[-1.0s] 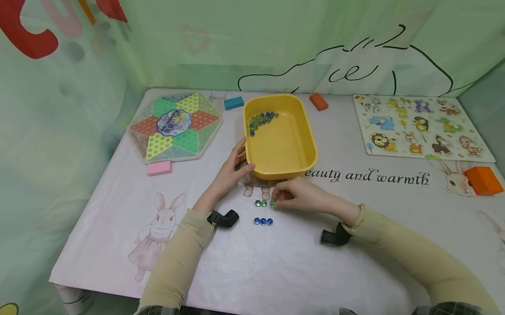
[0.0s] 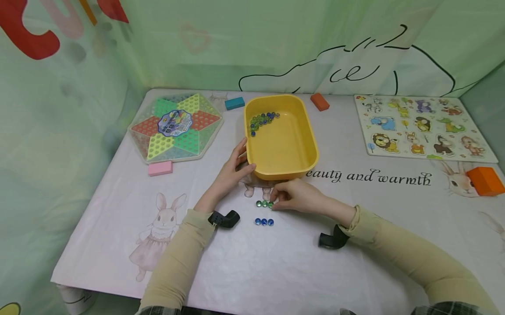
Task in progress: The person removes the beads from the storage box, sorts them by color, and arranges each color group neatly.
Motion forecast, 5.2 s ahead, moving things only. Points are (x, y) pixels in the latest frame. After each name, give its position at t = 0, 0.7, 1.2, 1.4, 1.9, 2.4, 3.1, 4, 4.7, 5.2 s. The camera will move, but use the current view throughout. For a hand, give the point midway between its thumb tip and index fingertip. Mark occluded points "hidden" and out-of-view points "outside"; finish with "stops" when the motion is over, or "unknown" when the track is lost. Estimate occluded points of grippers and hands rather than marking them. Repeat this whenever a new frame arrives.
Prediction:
blue glass bead: (253, 134) (253, 134) (253, 134) (253, 134) (253, 134) (253, 134) (254, 139) (266, 145) (277, 180) (278, 203)
right hand: (284, 206) (288, 200) (274, 147) (271, 133) (267, 131) (266, 135) (265, 139) (280, 147) (288, 181) (289, 205)

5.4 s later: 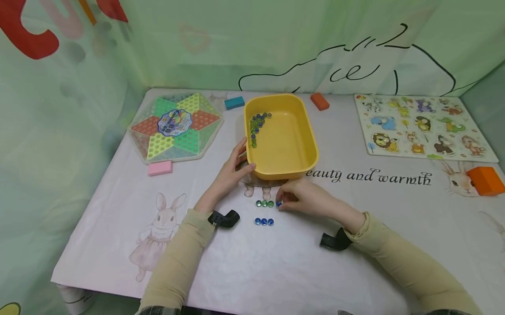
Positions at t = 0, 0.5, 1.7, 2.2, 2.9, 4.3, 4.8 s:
blue glass bead: (279, 204) (279, 216) (277, 222) stops
green glass bead: (254, 144) (254, 144) (254, 144) (254, 144) (254, 144) (261, 135) (272, 154)
right hand: (289, 206) (290, 218) (290, 198) (282, 156) (269, 142) (273, 136) (284, 155)

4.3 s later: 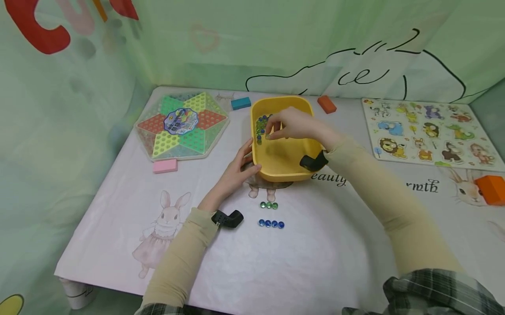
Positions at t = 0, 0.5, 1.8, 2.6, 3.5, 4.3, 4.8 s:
green glass bead: (267, 136) (279, 155) (283, 205) stops
right hand: (279, 138) (291, 157) (295, 208) (293, 208) (286, 160) (273, 136) (272, 138)

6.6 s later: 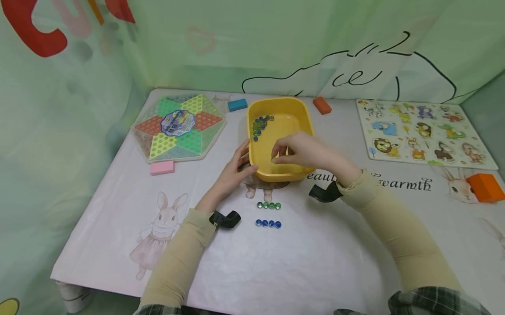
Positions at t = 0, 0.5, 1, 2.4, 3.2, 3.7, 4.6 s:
green glass bead: (273, 160) (281, 186) (287, 205) stops
right hand: (286, 160) (293, 189) (299, 208) (297, 190) (277, 138) (271, 137) (269, 143)

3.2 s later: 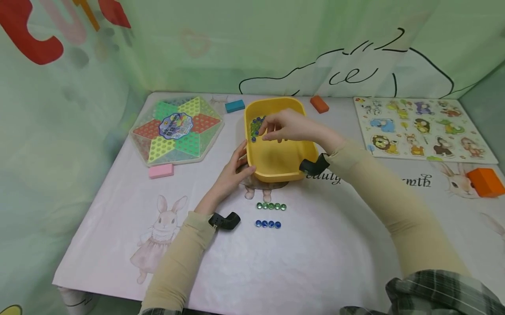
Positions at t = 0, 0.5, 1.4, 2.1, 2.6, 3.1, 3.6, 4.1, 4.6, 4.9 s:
blue glass bead: (254, 139) (254, 139) (256, 143) (260, 143) (271, 147) (282, 169) (288, 207) (286, 224) stops
right hand: (274, 138) (269, 137) (267, 144) (272, 144) (283, 149) (296, 172) (301, 208) (298, 226) stops

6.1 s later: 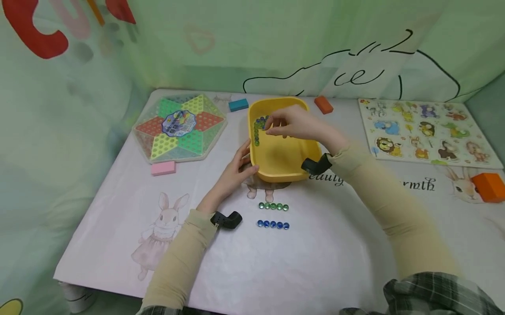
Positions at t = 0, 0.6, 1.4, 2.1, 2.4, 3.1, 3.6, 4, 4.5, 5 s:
green glass bead: (256, 144) (256, 144) (258, 149) (265, 140) (269, 146) (285, 178) (294, 208) stops
right hand: (279, 134) (271, 144) (268, 150) (276, 141) (281, 149) (298, 182) (305, 209) (305, 213) (304, 212) (302, 205)

